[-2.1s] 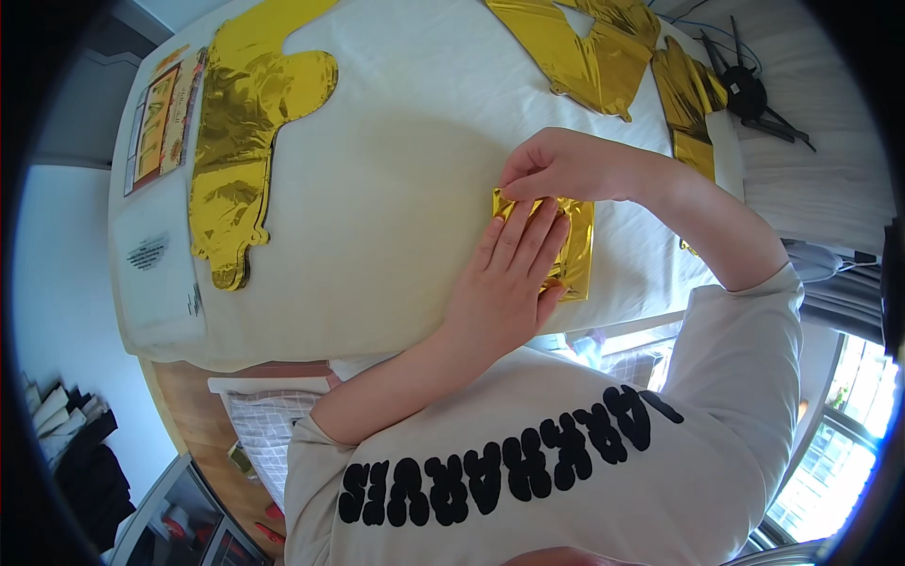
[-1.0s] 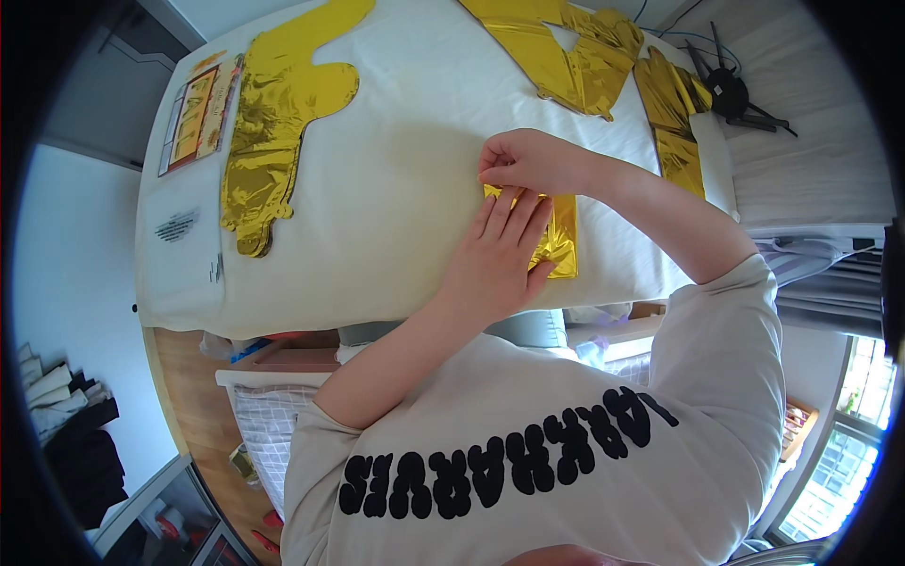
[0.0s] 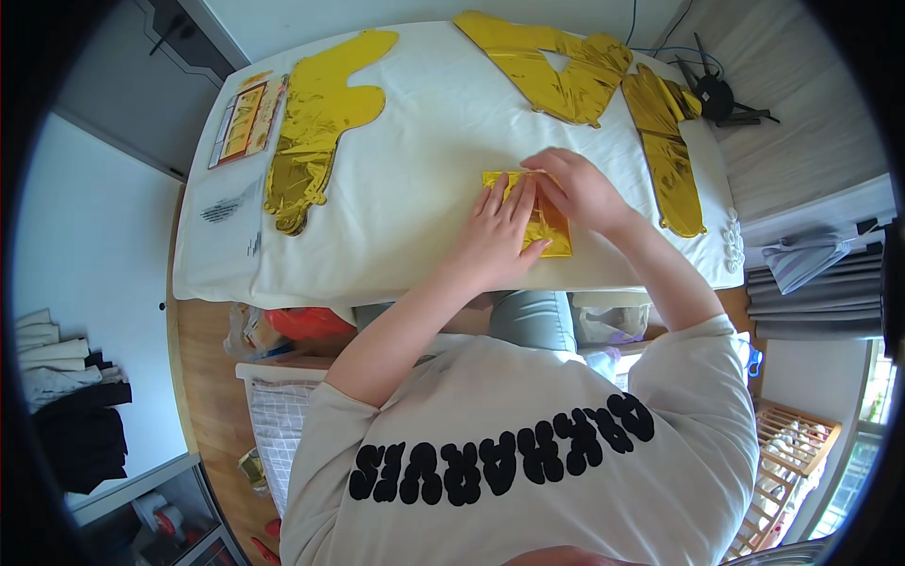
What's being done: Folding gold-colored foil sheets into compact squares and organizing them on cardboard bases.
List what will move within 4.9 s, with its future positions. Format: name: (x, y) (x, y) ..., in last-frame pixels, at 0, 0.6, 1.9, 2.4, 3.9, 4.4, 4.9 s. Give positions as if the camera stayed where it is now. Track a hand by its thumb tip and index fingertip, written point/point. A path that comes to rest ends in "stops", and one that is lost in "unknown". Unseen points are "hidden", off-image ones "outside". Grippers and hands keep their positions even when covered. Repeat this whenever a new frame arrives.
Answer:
folded gold foil square: (529, 214) (520, 214) (518, 233) (525, 231) (531, 227) (527, 231) (523, 226)
left hand: (543, 240)/(529, 183) (505, 240)/(505, 176) (501, 280)/(521, 225) (504, 282)/(534, 226) (516, 271)/(539, 218) (510, 267)/(501, 229) (284, 109)/(271, 102)
right hand: (539, 180)/(528, 165) (536, 239)/(534, 203) (546, 283)/(535, 222) (550, 234)/(544, 194) (496, 176)/(500, 182) (492, 171)/(497, 173) (483, 172)/(489, 171)

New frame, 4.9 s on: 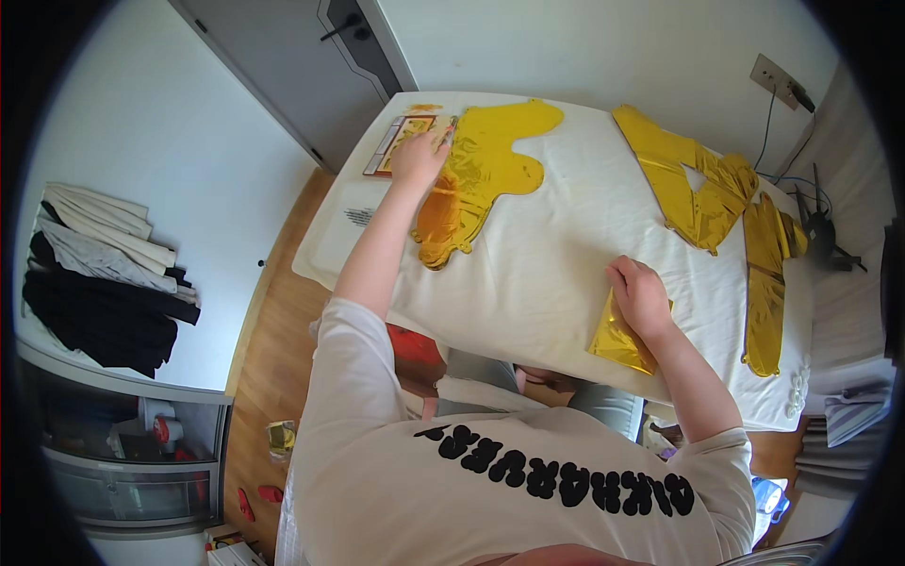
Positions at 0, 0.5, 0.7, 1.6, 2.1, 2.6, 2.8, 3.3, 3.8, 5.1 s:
folded gold foil square: (629, 330) (627, 327) (627, 327) (608, 319) (570, 298) (578, 302) (581, 304) (589, 309) (620, 322) (620, 348)
cardboard backing sheet: (420, 144) (423, 145) (423, 146) (500, 203) (553, 295) (553, 282) stops
small white ribbon coil: hidden hidden hidden hidden (798, 344) (798, 344) (794, 348) (552, 236) (572, 290) (573, 286)
left hand: (451, 149)/(440, 137) (444, 151)/(437, 138) (441, 153)/(434, 140) (464, 182)/(466, 165) (621, 276)/(642, 238) (797, 353)/(804, 343) (794, 348)/(794, 338) (551, 238)/(546, 231) (564, 311)/(571, 291) (596, 374)/(598, 378)
right hand: (611, 271)/(616, 272) (610, 271)/(614, 271) (609, 271)/(613, 271) (590, 271)/(593, 268) (562, 253)/(559, 247) (642, 234)/(638, 212) (639, 232)/(635, 208) (579, 259)/(577, 256) (601, 262)/(605, 261) (589, 286)/(593, 285)

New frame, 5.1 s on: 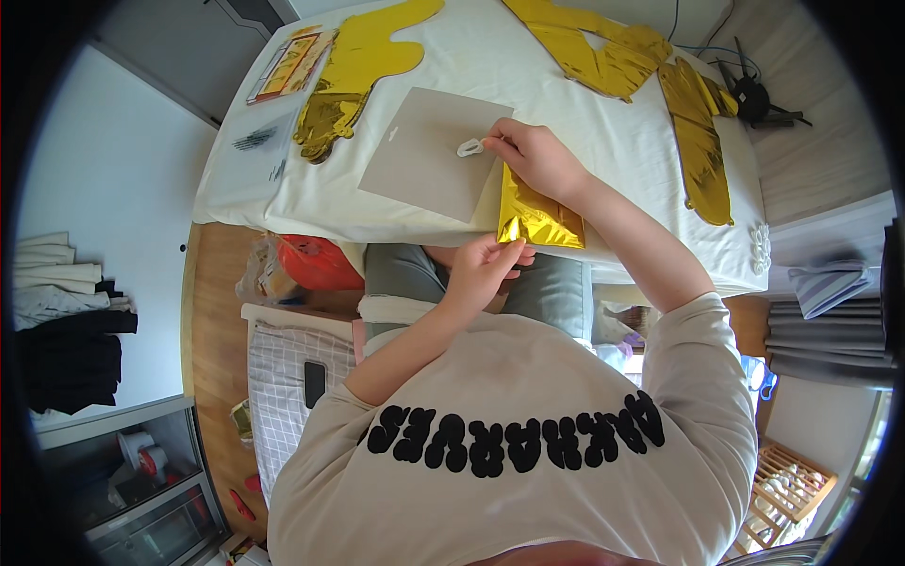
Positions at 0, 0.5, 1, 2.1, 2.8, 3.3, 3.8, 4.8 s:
folded gold foil square: (539, 205) (467, 158) (460, 162) (463, 158) (455, 157) (502, 177) stops
cardboard backing sheet: (436, 153) (436, 153) (436, 153) (436, 153) (438, 154) (487, 173) (487, 173) (487, 181)
left hand: (518, 239)/(524, 247) (438, 184)/(427, 188) (441, 174)/(433, 141) (455, 171)/(466, 126) (437, 191)/(457, 124) (503, 213)/(487, 139) (481, 232)/(465, 152) (496, 214)/(513, 153)
right hand: (486, 142)/(493, 143) (424, 98)/(437, 102) (426, 95)/(442, 96) (478, 152)/(476, 125) (468, 207)/(475, 135) (511, 206)/(511, 150) (508, 228)/(504, 154) (545, 206)/(515, 135)

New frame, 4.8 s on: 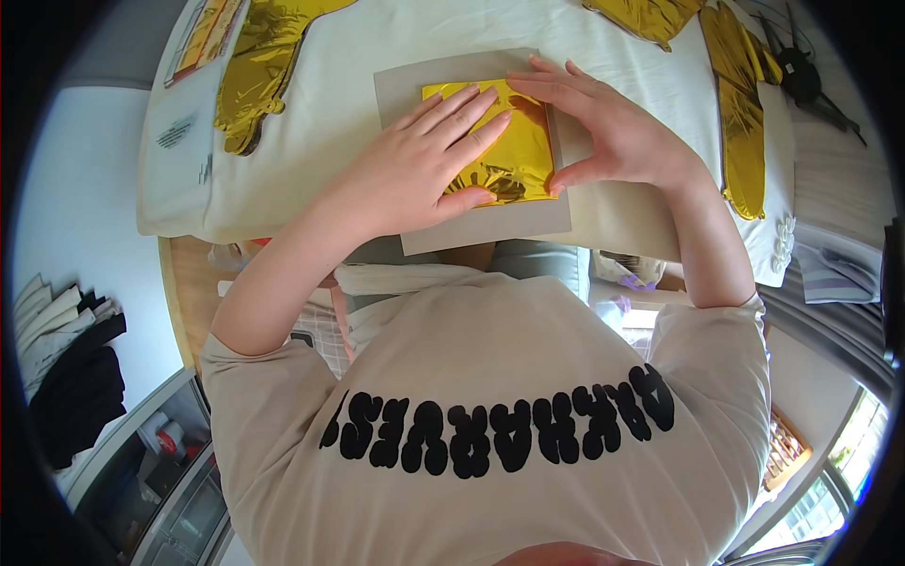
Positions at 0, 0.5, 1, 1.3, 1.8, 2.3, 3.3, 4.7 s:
left hand: (485, 192)/(508, 112) (494, 204)/(546, 177) (516, 219)/(558, 189) (522, 224)/(562, 186) (525, 219)/(566, 184) stops
right hand: (550, 182)/(511, 86) (558, 185)/(519, 73) (484, 93)/(468, 84) (472, 102)/(465, 89) (465, 107)/(472, 99) (457, 103)/(459, 101) (456, 103)/(445, 99) (468, 111)/(461, 89)

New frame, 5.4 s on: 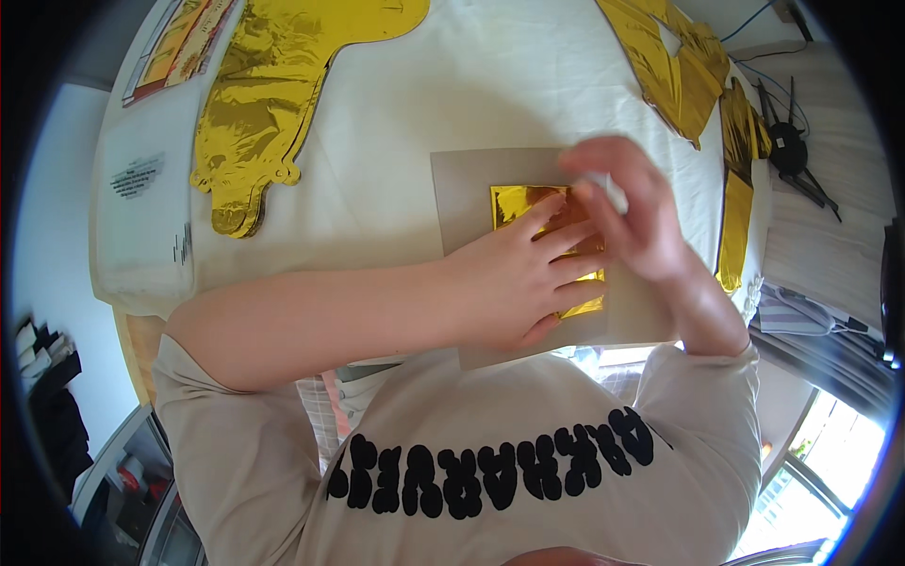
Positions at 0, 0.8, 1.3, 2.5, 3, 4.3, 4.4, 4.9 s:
folded gold foil square: (550, 252) (548, 244) (542, 244) (544, 248) (543, 246) (536, 239) (536, 235) (531, 229)
left hand: (564, 317)/(595, 285) (549, 289)/(589, 229) (547, 309)/(594, 234) (546, 314)/(594, 245) (540, 309)/(598, 242) (540, 298)/(582, 218) (539, 297)/(580, 215) (539, 293)/(571, 210)
right hand: (569, 200)/(568, 166) (595, 225)/(590, 157) (580, 178)/(566, 165) (574, 179)/(573, 171) (585, 183)/(582, 152) (585, 176)/(602, 159) (586, 173)/(601, 156) (580, 168)/(596, 151)

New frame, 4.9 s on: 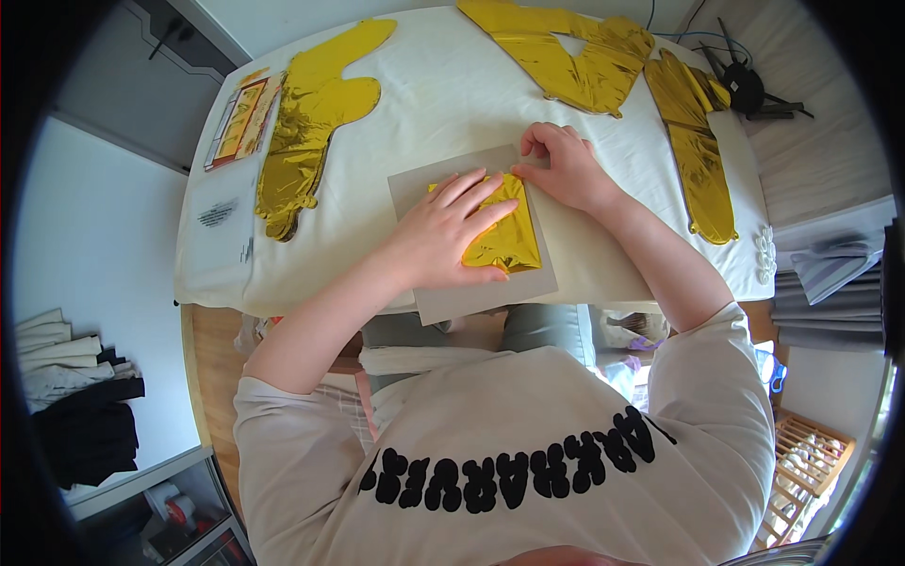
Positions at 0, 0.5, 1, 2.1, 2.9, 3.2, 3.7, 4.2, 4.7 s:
left hand: (502, 275)/(510, 201) (495, 268)/(492, 190) (482, 258)/(467, 170) (447, 277)/(478, 237) (469, 270)/(459, 186) (471, 272)/(459, 188) unknown
right hand: (519, 172)/(529, 155) (473, 244)/(457, 175) (472, 244)/(455, 167) (483, 278)/(465, 178) (474, 252)/(473, 155) (456, 233)/(468, 162) unknown

